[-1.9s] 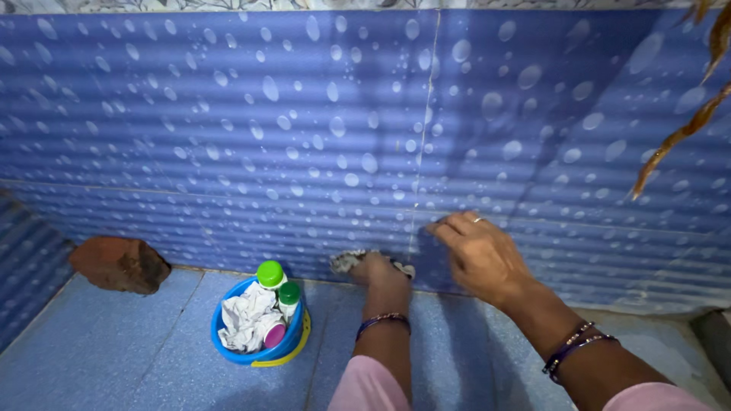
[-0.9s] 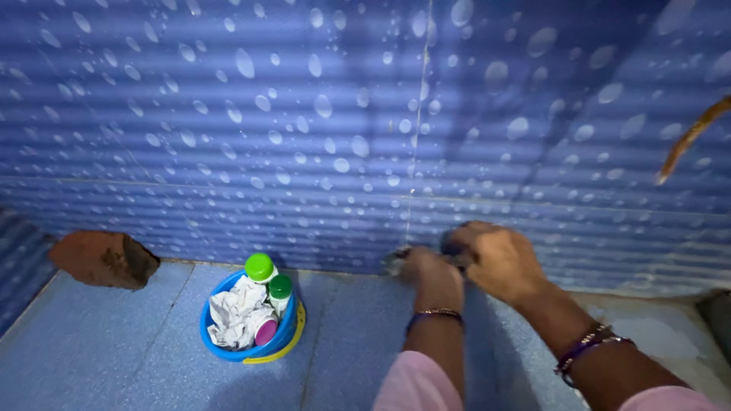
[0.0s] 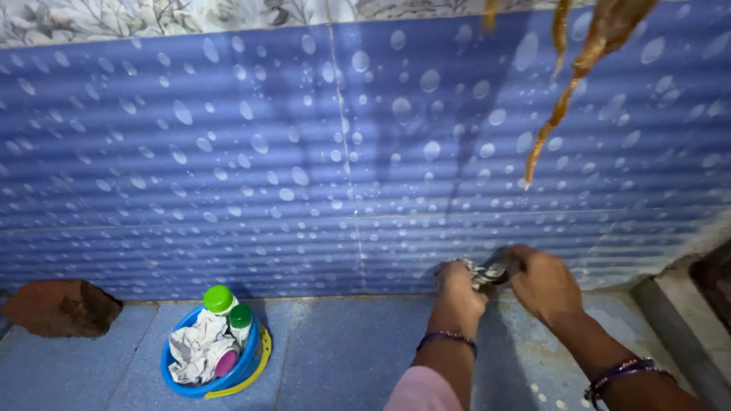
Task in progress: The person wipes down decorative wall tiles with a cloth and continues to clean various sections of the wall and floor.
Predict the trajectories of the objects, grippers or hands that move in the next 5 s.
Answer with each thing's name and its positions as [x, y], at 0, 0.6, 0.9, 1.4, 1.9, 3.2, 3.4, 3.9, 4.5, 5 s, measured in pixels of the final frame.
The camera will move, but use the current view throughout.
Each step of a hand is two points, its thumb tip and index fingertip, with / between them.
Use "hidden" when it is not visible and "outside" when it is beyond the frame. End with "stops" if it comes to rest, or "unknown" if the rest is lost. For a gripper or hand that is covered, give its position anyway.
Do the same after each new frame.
patterned cleaning cloth: [477, 274] [453, 206] [422, 257] [551, 190] [561, 181] outside outside outside [653, 261] [510, 289]
left hand: [463, 251]/[465, 254] [439, 225]/[487, 214] [412, 276]/[439, 271] [538, 215]/[586, 199] [551, 201]/[600, 188] outside outside outside [685, 302]/[702, 286] [518, 318]/[543, 310]
right hand: [520, 268]/[508, 249] [543, 251]/[536, 246] [531, 273]/[526, 267] [565, 258]/[556, 252] [579, 242]/[571, 236] outside outside outside outside/[715, 286] [665, 315]/[645, 306]

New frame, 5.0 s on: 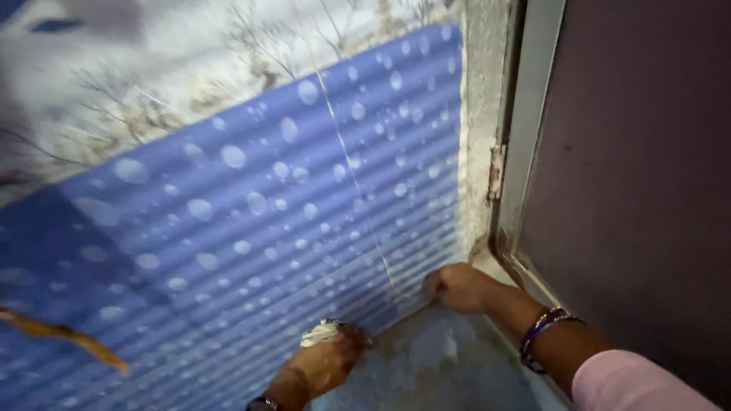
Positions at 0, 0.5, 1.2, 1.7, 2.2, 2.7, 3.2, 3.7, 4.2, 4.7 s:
patterned cleaning cloth: [328, 335] [386, 84] [353, 17] [257, 290] [165, 311] outside outside outside outside outside
left hand: [345, 360]/[364, 339] [371, 134]/[400, 87] [320, 67]/[370, 9] [225, 337]/[269, 301] [144, 382]/[164, 327] outside outside outside outside outside
right hand: [445, 298]/[433, 293] [456, 202]/[452, 197] [423, 122]/[414, 86] [348, 268]/[318, 259] [236, 304]/[195, 279] [106, 309]/outside outside outside unknown

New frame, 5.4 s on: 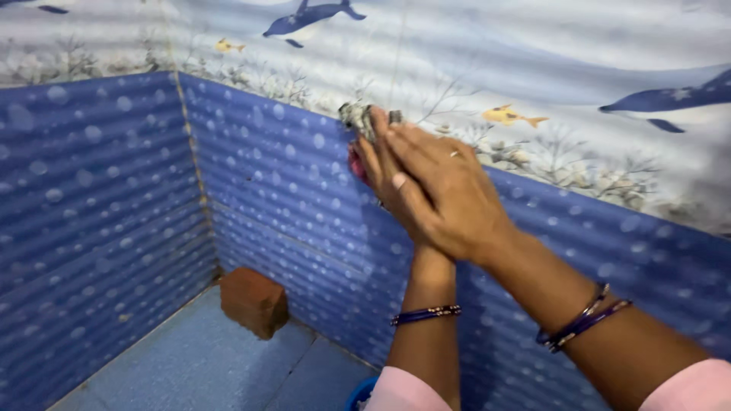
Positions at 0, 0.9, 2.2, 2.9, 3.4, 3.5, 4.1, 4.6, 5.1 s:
patterned cleaning cloth: [363, 126] [325, 135] [439, 172] [392, 181] [565, 276] [569, 276] [448, 329] [425, 316] [393, 320]
left hand: [354, 226]/[325, 214] [366, 157]/[322, 139] [486, 206]/[452, 174] [438, 203]/[399, 160] [652, 334]/[681, 303] [649, 318]/[675, 293] [487, 333]/[442, 313] [447, 312]/[419, 302] [371, 300]/[361, 301]
right hand: [403, 184]/[391, 139] [354, 194]/[351, 155] [485, 210]/[468, 165] [508, 176]/[500, 123] [655, 273]/[634, 217] [686, 297]/[672, 237] [624, 373]/[591, 319] [578, 374]/[534, 320] [546, 363]/[506, 318]

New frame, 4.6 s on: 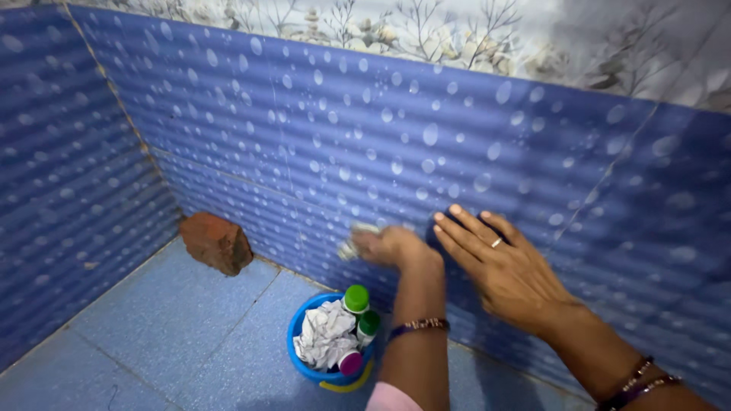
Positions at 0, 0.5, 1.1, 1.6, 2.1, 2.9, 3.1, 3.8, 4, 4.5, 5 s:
patterned cleaning cloth: [359, 242] [342, 252] [406, 285] [531, 342] [620, 165] [726, 308] outside outside outside outside outside
left hand: [378, 235]/[354, 230] [316, 236]/[310, 239] [381, 271]/[369, 274] [487, 312]/[454, 317] [682, 239]/[669, 186] outside outside outside outside outside outside
right hand: [481, 273]/[437, 226] [455, 267]/[415, 229] [488, 274]/[446, 235] [549, 289]/[508, 238] [683, 207]/[684, 131] outside outside outside outside outside outside

